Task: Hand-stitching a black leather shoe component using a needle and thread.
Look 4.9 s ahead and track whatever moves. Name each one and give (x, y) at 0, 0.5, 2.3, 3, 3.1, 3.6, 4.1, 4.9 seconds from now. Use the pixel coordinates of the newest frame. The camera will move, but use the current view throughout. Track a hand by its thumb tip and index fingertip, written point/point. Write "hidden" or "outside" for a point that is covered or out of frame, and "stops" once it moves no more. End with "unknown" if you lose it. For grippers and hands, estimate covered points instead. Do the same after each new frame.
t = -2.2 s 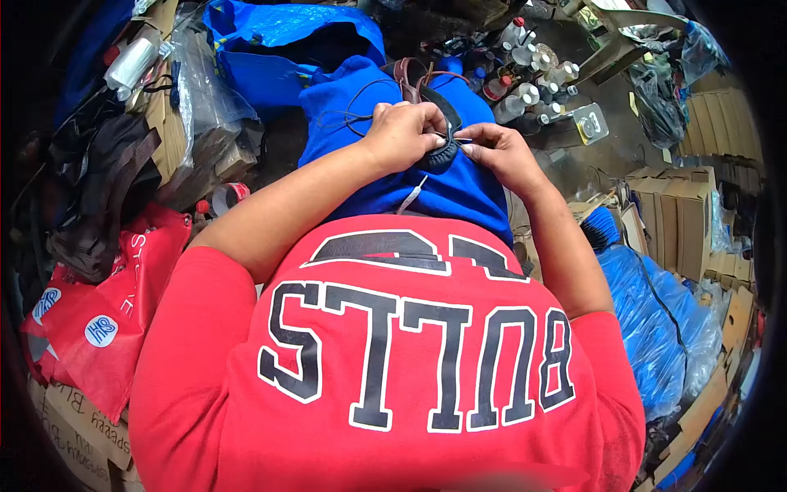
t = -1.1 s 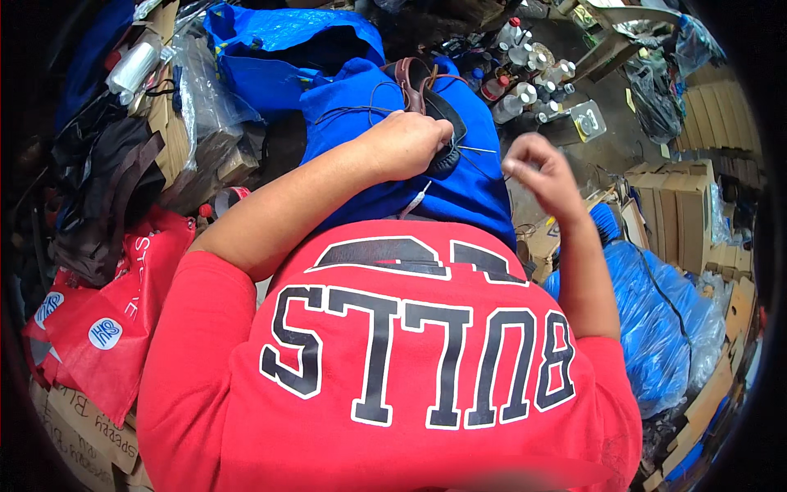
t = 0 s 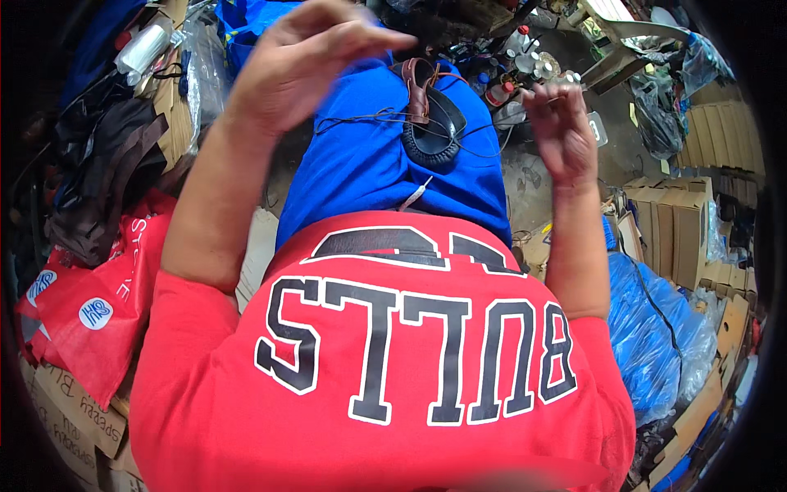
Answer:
black leather shoe upper with brown trim: (430, 118) (430, 118) (430, 132) (429, 123) (429, 123) (429, 123) (425, 122) (444, 100)
black stitching thread: (369, 119) (355, 95) (453, 147) (490, 140) (389, 90) (487, 157) (382, 114) (467, 153)
left hand: (355, 19)/(370, 33) (142, 67)/(137, 61) (437, 141)/(450, 135) (338, 43)/(361, 59) (341, 33)/(365, 59) (302, 45)/(294, 79) (396, 64)/(377, 54) (420, 72)/(436, 58)
right hand: (578, 92)/(567, 92) (583, 211)/(586, 210) (465, 156)/(459, 150) (600, 186)/(590, 172) (559, 198)/(561, 204) (567, 218)/(573, 233) (488, 133)/(485, 103) (458, 136)/(470, 160)

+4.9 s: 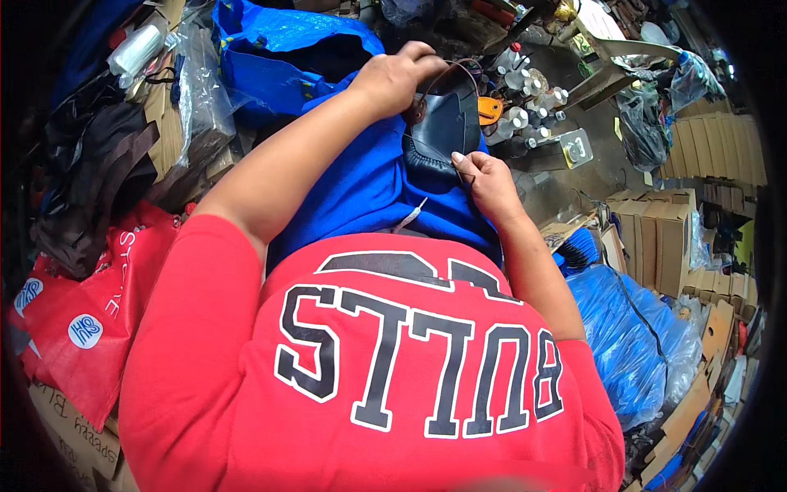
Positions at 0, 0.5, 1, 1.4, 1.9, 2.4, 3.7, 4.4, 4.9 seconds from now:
black leather shoe upper with brown trim: (443, 121) (438, 127) (431, 126) (435, 124) (435, 124) (434, 140) (429, 136) stops
black stitching thread: (460, 172) (426, 150) (378, 131) (348, 135) (347, 135) (370, 94) (363, 93) (418, 146) (343, 98)
metal sewing needle: hidden hidden hidden hidden (517, 180) (466, 163) (461, 158) (451, 168) (449, 169)
left hand: (416, 89)/(433, 75) (402, 95)/(423, 96) (376, 76)/(380, 63) (436, 186)/(429, 170) (437, 186)/(429, 172) (433, 144)/(453, 140) (439, 153)/(452, 146) (370, 111)/(373, 99) (399, 153)/(417, 147)
right hand: (452, 154)/(462, 179) (452, 152)/(461, 174) (454, 154)/(463, 163) (468, 152)/(478, 169) (517, 197)/(527, 208) (486, 178)/(478, 167) (478, 169)/(468, 162) (465, 180)/(458, 171) (468, 189)/(455, 173)

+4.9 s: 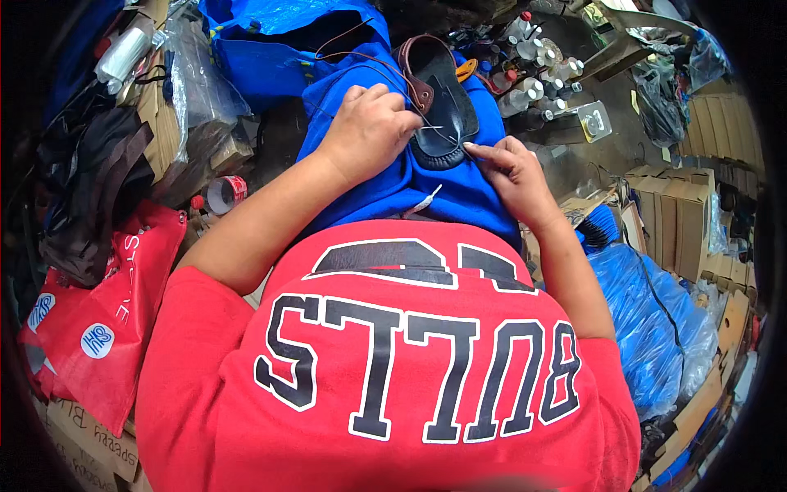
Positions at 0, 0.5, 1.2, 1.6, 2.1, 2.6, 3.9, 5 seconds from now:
black stitching thread: (344, 76) (341, 81) (341, 81) (341, 82) (341, 82) (341, 89) (352, 97) (393, 104)
metal sewing needle: (432, 127) (450, 139) (452, 139) (452, 140) hidden hidden (483, 146) (354, 61)
left hand: (408, 131)/(426, 124) (423, 131)/(436, 130) (430, 130)/(444, 131) (427, 134)/(446, 135) (420, 131)/(448, 133) (438, 142)/(448, 140) (442, 140)/(443, 136) (304, 17)/(330, 27)
right hand: (483, 167)/(469, 150) (492, 154)/(471, 143) (488, 156)/(467, 142) (493, 158)/(467, 142) (491, 159)/(468, 141) (480, 160)/(468, 140) (517, 141)/(514, 139) (605, 98)/(591, 93)

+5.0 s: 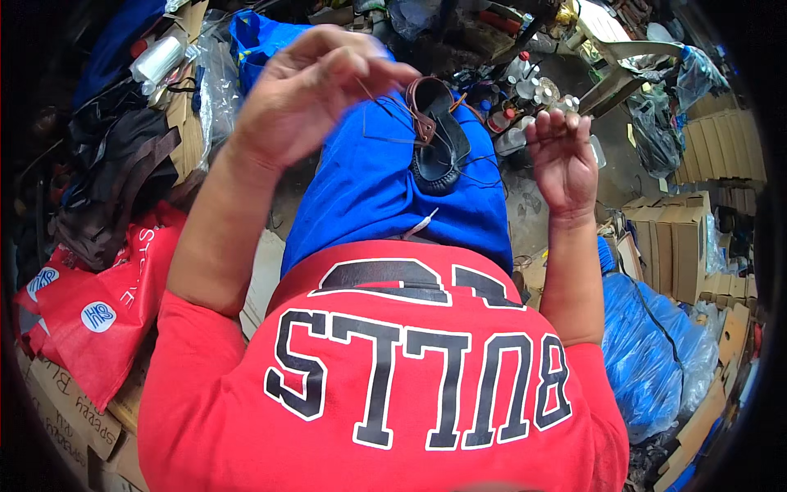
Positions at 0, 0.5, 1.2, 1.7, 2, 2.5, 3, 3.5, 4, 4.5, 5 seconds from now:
black stitching thread: (396, 130) (361, 127) (368, 101) (357, 101) (356, 101) (358, 134) (502, 178) (483, 177) (373, 168) (390, 160) (391, 155)
metal sewing needle: (365, 90) hidden hidden hidden hidden hidden (367, 69) (361, 71) (357, 67) (357, 70) hidden
left hand: (329, 52)/(348, 62) (92, 88)/(90, 84) (453, 170)/(456, 159) (447, 170)/(458, 168) (438, 175)/(456, 172) (443, 159)/(451, 141) (348, 76)/(345, 104) (340, 51)/(326, 84) (328, 57)/(333, 66) (412, 104)/(402, 95) (418, 92)/(417, 72)
right hand: (587, 124)/(573, 121) (606, 259)/(606, 256) (478, 172)/(478, 163) (469, 183)/(467, 172) (478, 182)/(470, 177) (464, 176)/(462, 173) (654, 218)/(644, 188) (555, 243)/(565, 259) (568, 188)/(575, 166) (458, 160)/(469, 141) (462, 165)/(476, 177)

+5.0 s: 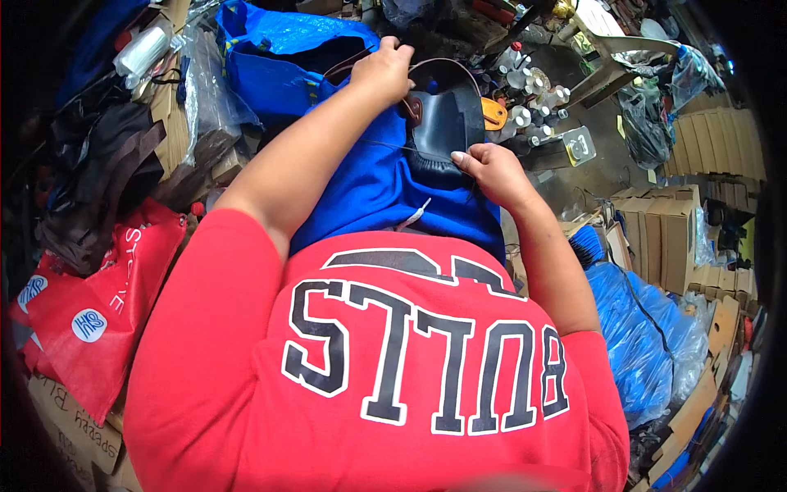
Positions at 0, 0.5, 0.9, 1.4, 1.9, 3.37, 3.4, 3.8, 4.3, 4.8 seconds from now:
black leather shoe upper with brown trim: (444, 119) (436, 122) (452, 122) (447, 121) (440, 118) (439, 135) stops
black stitching thread: (384, 145) (362, 118) (480, 192) (482, 187) (481, 180) (470, 185) (470, 185) (469, 183) (467, 180) (472, 177)
left hand: (411, 81)/(410, 61) (434, 188)/(431, 173) (443, 198)/(440, 183) (443, 193)/(437, 178) (432, 181)/(430, 167) (454, 156)/(464, 155) (452, 156)/(463, 155) (451, 156)/(463, 155) (453, 157)/(464, 155) (446, 162)/(464, 156)
right hand: (456, 155)/(469, 167) (458, 164)/(480, 168) (487, 200)/(504, 208) (490, 199)/(510, 208) (542, 185)/(543, 178) (480, 175)/(477, 166) (478, 171)/(476, 164) (472, 169)/(474, 163) stops

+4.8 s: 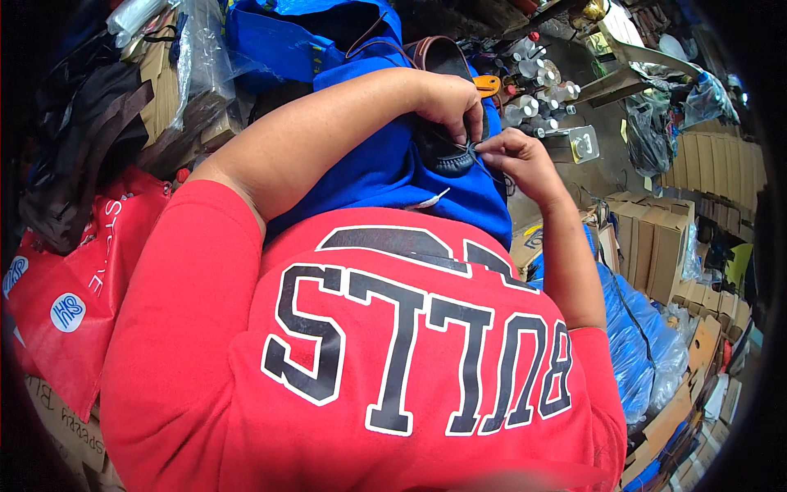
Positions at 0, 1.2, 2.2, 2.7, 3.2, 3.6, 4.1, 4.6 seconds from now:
black stitching thread: (480, 162) (362, 79) (359, 79) (358, 79) (359, 83) (354, 88) (375, 85) (372, 81)
left hand: (453, 144)/(472, 140) (431, 140)/(445, 139) (432, 138)/(443, 135) (430, 143)/(438, 141) (449, 149)/(447, 144) (423, 140)/(426, 137) (447, 149)/(448, 148) (443, 144)/(444, 142)
right hand: (483, 158)/(478, 148) (488, 162)/(471, 149) (479, 161)/(470, 143) (478, 163)/(469, 146) (468, 150)/(465, 144) (488, 152)/(490, 148) (522, 140)/(523, 134) (487, 150)/(488, 142)

